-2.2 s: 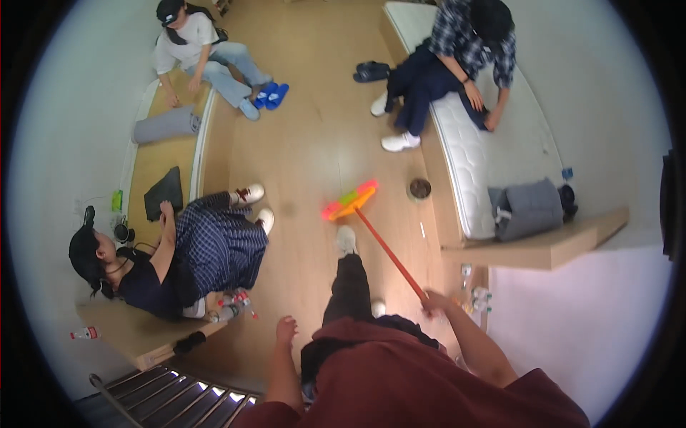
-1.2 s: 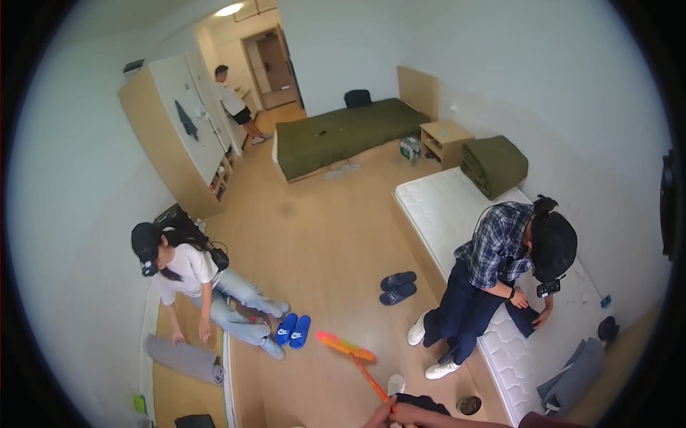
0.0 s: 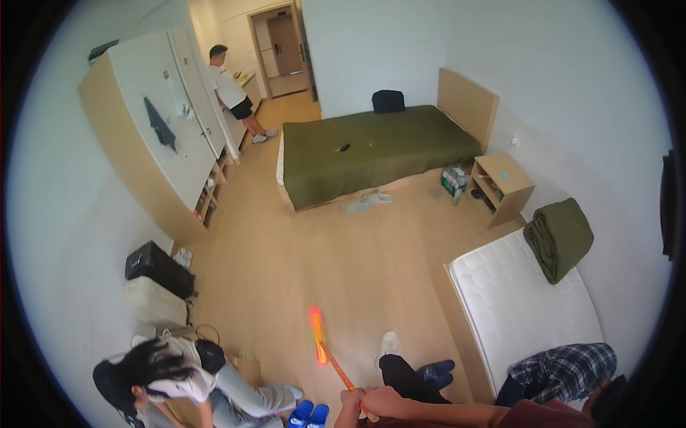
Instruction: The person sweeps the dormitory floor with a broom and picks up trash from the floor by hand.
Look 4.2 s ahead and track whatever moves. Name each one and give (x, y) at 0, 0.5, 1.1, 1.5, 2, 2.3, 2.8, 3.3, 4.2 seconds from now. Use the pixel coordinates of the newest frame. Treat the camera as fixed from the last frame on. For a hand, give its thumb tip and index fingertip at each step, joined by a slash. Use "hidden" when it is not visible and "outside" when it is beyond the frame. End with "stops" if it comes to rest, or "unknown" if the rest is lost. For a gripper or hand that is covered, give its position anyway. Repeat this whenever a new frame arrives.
orange broom with pink and green bristles: (337, 369) (352, 278) (298, 201) (267, 207) (248, 185) (244, 159) (252, 162) (237, 151) (211, 174)
left hand: (366, 390)/(366, 393) (364, 301)/(366, 304) (317, 220)/(322, 220) (284, 216)/(286, 217) (265, 193)/(269, 193) (256, 162)/(262, 162) (236, 159)/(239, 160) (218, 157)/(221, 158) (218, 173)/(221, 174)
right hand: (366, 405)/(367, 399) (368, 294)/(367, 293) (310, 207)/(313, 209) (281, 192)/(278, 193) (257, 165)/(257, 168) (257, 154)/(257, 155) (261, 165)/(265, 166) (241, 154)/(242, 155) (221, 175)/(223, 177)

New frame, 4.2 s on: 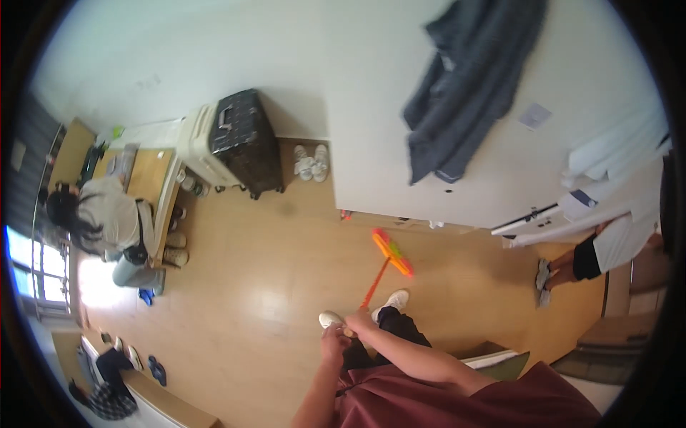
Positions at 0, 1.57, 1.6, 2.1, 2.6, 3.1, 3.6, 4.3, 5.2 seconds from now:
orange broom with pink and green bristles: (374, 286) (275, 233) (277, 233) (226, 267) (240, 274) (177, 324) (167, 338) (126, 341) (97, 333)
left hand: (335, 327)/(341, 326) (294, 266)/(300, 266) (293, 264)/(298, 264) (261, 268)/(262, 267) (250, 269)/(260, 269) (189, 318)/(198, 309) (172, 326)/(180, 322) (125, 327)/(132, 325) unknown
right hand: (348, 320)/(356, 316) (291, 280)/(295, 269) (289, 277)/(294, 268) (255, 273)/(249, 274) (277, 256)/(271, 250) (195, 315)/(195, 309) (185, 332)/(187, 328) (133, 337)/(138, 336) (100, 330)/(102, 331)

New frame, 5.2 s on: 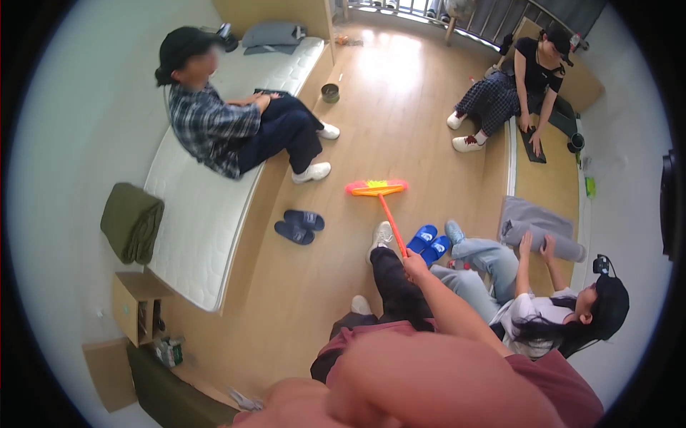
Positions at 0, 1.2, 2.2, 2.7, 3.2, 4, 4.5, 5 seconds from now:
orange broom with pink and green bristles: (393, 226) (395, 96) (411, 55) (408, 50) (431, 59) (352, 183) (292, 269) (229, 324)
right hand: (405, 259)/(400, 252) (425, 107)/(426, 110) (426, 70)/(425, 71) (417, 61)/(416, 65) (415, 64)/(415, 67) (339, 146)/(336, 155) (285, 225)/(283, 224) (226, 293)/(226, 290)

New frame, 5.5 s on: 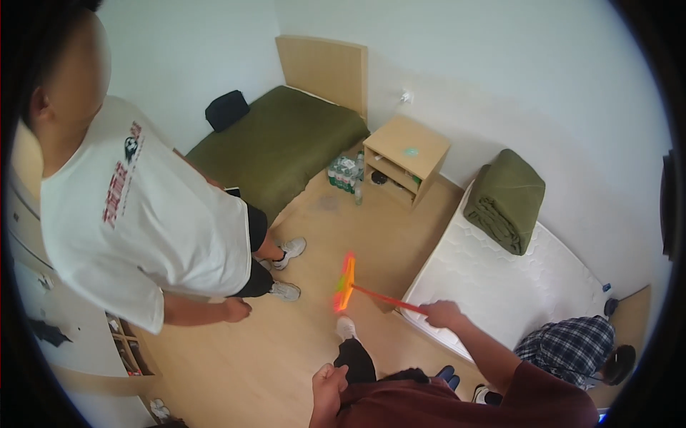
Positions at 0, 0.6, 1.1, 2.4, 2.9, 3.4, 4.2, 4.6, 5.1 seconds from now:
orange broom with pink and green bristles: (388, 301) (342, 186) (308, 203) hidden hidden hidden hidden hidden hidden
clear round plastic lid: (329, 201) (329, 201) (329, 201) (329, 209) (326, 211) (317, 239) (317, 257) stops
small silver foil wrapper: hidden hidden hidden (312, 191) (312, 191) (312, 191) (316, 198) (321, 228) (317, 252)
left hand: (345, 368)/(332, 380) (341, 212)/(345, 219) (311, 206)/(311, 208) unknown
right hand: (431, 319)/(424, 313) (359, 205)/(359, 208) (345, 171)/(349, 176) (333, 201)/(336, 198) (330, 204)/(331, 204) (322, 230)/(322, 231) (320, 199)/(322, 199) (323, 227)/(324, 226) (313, 234)/(311, 233)

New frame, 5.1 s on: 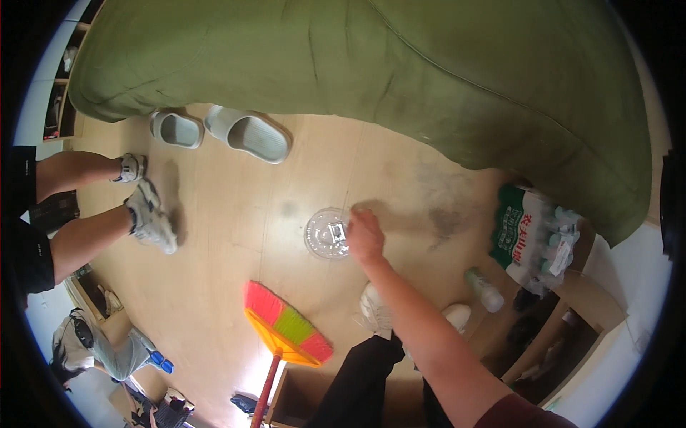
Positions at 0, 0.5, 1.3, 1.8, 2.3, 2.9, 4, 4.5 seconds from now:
right hand: (355, 225)/(355, 214) (358, 359)/(359, 353) (450, 413)/(450, 415) (502, 412)/(492, 405) (521, 380)/(515, 391) outside (463, 426)/(461, 415) outside

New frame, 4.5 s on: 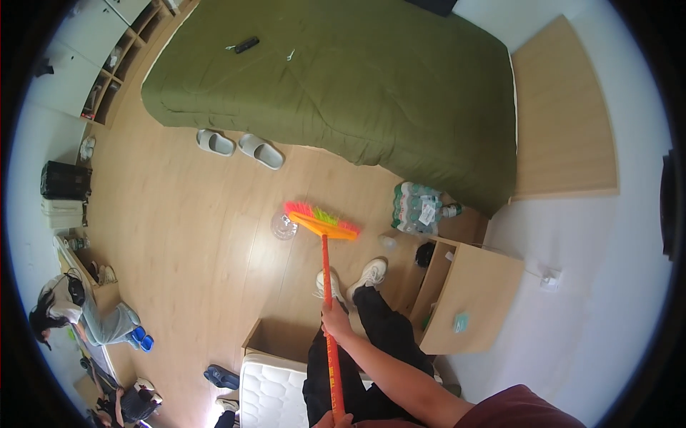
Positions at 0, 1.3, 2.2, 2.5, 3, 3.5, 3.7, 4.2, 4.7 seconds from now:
orange broom with pink and green bristles: (328, 294) (364, 282) (385, 253) (391, 250) (308, 262) (365, 297) (332, 319) (326, 332) (320, 346)
left hand: (346, 412)/(347, 421) (371, 390)/(388, 393) (376, 379)/(393, 385) (373, 377)/(390, 381) (378, 384)/(395, 388) (359, 396)/(365, 395) (377, 419)/(381, 416) (378, 394)/(384, 388) (381, 423)/(383, 420)
right hand: (325, 301)/(325, 305) (398, 295)/(391, 281) (405, 258)/(397, 251) (408, 252)/(401, 248) (387, 302)/(391, 294) (397, 307)/(390, 300) (380, 322)/(376, 315) (285, 414)/(286, 406) (352, 350)/(363, 347)

